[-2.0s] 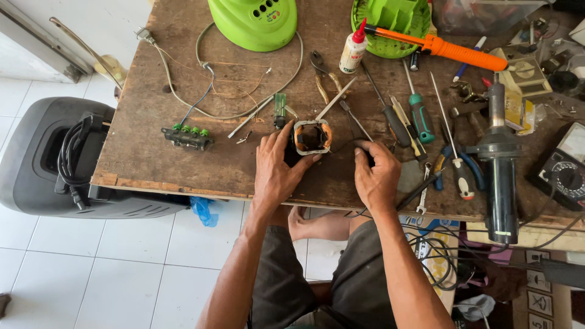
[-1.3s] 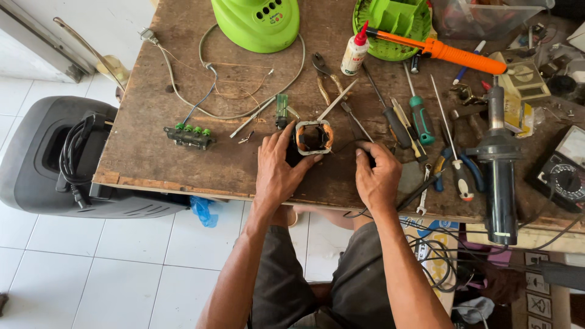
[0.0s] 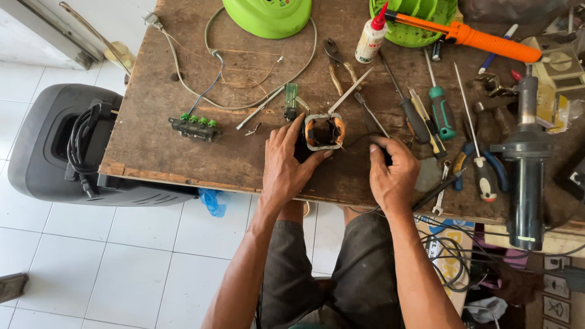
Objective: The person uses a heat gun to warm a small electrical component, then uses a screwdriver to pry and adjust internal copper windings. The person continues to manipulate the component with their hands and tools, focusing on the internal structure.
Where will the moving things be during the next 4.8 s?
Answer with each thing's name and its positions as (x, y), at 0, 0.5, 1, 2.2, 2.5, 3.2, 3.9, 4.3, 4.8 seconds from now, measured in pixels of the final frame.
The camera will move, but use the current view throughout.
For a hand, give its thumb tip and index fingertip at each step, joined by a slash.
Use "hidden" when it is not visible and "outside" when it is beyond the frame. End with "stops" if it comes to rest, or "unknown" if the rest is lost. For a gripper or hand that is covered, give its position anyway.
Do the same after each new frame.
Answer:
right hand: (375, 144)/(370, 138) (375, 144)/(369, 139) (374, 144)/(370, 139) (363, 142)/(360, 131) (342, 145)/(337, 136) (345, 152)/(333, 131) (344, 150)/(332, 135) (350, 145)/(351, 133) (343, 142)/(345, 135)

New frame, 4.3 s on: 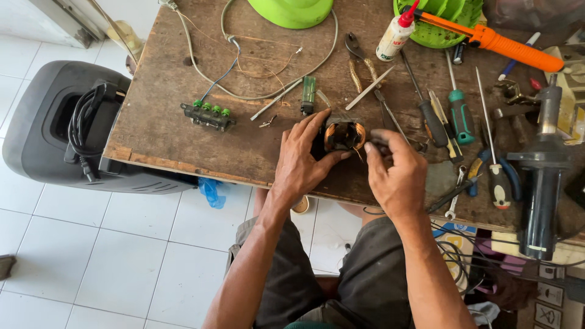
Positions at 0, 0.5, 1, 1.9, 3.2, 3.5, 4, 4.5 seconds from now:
grey corded soldering iron: hidden hidden hidden (407, 175) (420, 152) (411, 151) (408, 143) (404, 168)
right hand: (370, 144)/(372, 131) (362, 140)/(365, 133) (366, 137)/(365, 135) (404, 162)/(417, 150) (390, 147)/(386, 138) (381, 145)/(381, 135) (382, 139)/(380, 135) (377, 159)/(378, 145)

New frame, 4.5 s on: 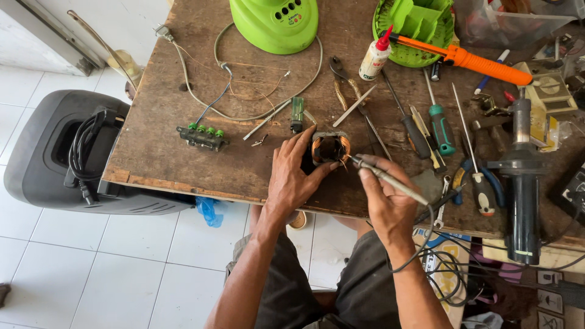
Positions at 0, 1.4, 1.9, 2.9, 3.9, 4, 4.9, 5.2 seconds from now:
grey corded soldering iron: (388, 179) (382, 173) (378, 173) (347, 184) (394, 175) (397, 181) (384, 188) (388, 188)
right hand: (363, 172)/(363, 159) (369, 161)/(372, 146) (356, 161)/(360, 152) (339, 157)/(337, 148) (371, 150)/(374, 145) (374, 163)/(374, 147) (356, 176)/(358, 165) (358, 178)/(360, 168)

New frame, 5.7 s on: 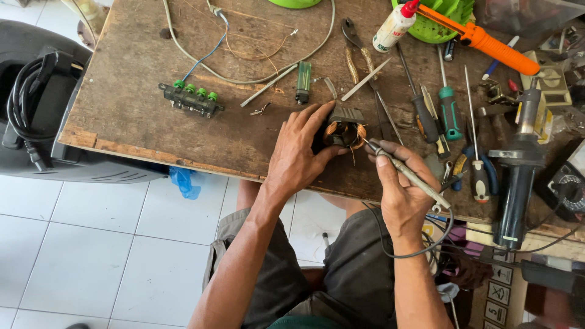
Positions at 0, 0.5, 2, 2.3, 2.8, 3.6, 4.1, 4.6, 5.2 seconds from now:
motor stator with copper windings: (346, 129) (346, 129) (346, 129) (345, 129) (346, 125) (348, 124) (367, 111) stops
grey corded soldering iron: (409, 173) (406, 172) (385, 169) (386, 169) (391, 167) (377, 165) (365, 149) (373, 156) (419, 180)
left hand: (346, 153)/(333, 102) (347, 153)/(334, 102) (343, 153)/(336, 106) (345, 152)/(335, 105) (350, 146)/(333, 95) (354, 141)/(345, 91) (356, 131)/(348, 100) (340, 181)/(338, 152) (234, 212)/(206, 191)
right hand: (379, 155)/(381, 144) (377, 154)/(376, 145) (364, 145)/(369, 142) (364, 142)/(368, 140) (365, 141)/(366, 137) (358, 143)/(367, 114) (353, 130)/(385, 106) (380, 146)/(401, 116) (431, 211)/(459, 187)

